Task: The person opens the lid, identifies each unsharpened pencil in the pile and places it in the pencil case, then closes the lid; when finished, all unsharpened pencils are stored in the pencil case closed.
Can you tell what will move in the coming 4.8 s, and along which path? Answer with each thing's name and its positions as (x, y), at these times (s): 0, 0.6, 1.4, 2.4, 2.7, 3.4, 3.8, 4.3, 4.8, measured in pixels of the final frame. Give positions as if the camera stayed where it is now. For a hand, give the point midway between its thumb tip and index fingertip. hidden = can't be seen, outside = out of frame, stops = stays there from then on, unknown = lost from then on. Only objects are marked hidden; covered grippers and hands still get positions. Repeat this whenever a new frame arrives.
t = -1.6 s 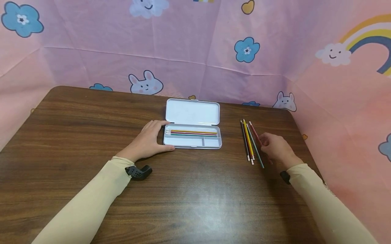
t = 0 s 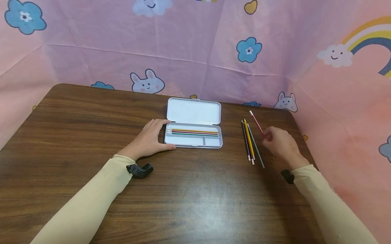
red unsharpened pencil: (263, 132) (204, 123) (191, 128) stops
right hand: (257, 139) (207, 127) (193, 127) (193, 128) (212, 127) (253, 145) stops

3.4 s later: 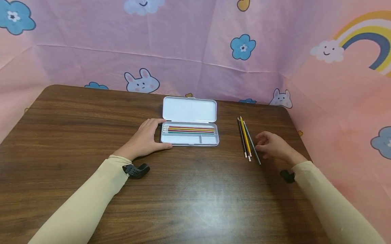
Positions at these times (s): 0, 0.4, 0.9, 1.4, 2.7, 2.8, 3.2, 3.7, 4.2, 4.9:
green unsharpened pencil: (252, 142) (252, 142) (254, 143) (255, 142) (228, 121) (215, 121) (189, 124) stops
left hand: (163, 132) (163, 132) (163, 132) (163, 132) (163, 132) (163, 132) (162, 132) (162, 132) (162, 132) (155, 118)
right hand: (249, 143) (248, 144) (249, 146) (250, 145) (228, 129) (218, 127) (195, 126) (192, 126) (192, 128) (213, 124)

